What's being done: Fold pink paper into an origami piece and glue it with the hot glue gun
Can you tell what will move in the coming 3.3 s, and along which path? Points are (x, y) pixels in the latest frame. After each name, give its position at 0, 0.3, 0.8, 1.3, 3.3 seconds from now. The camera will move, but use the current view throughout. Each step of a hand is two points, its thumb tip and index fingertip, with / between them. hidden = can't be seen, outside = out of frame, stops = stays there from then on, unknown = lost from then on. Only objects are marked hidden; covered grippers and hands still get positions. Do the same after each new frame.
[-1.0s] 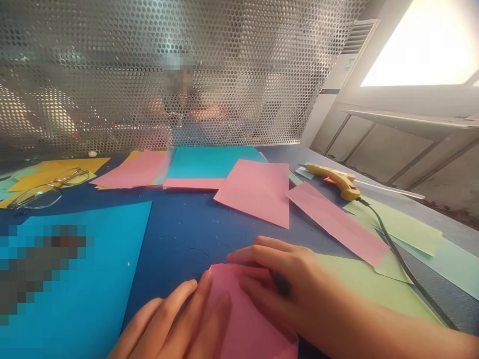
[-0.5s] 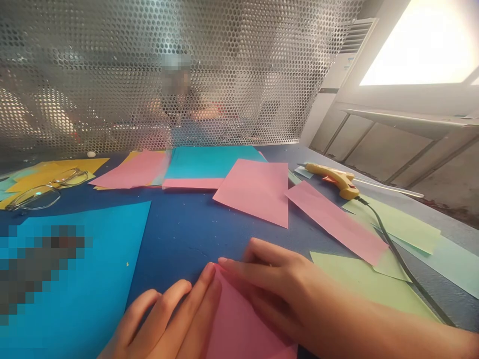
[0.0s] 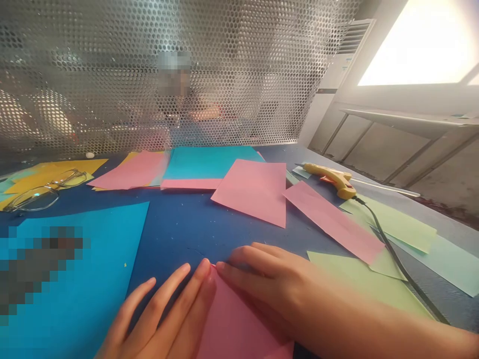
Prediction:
left hand: (183, 321)/(213, 279) (188, 322)/(214, 283) (210, 329)/(217, 269) (214, 321)/(221, 270) (214, 328)/(220, 274)
right hand: (242, 286)/(230, 292) (246, 286)/(231, 296) (256, 273)/(250, 297) (254, 287)/(274, 322) unknown

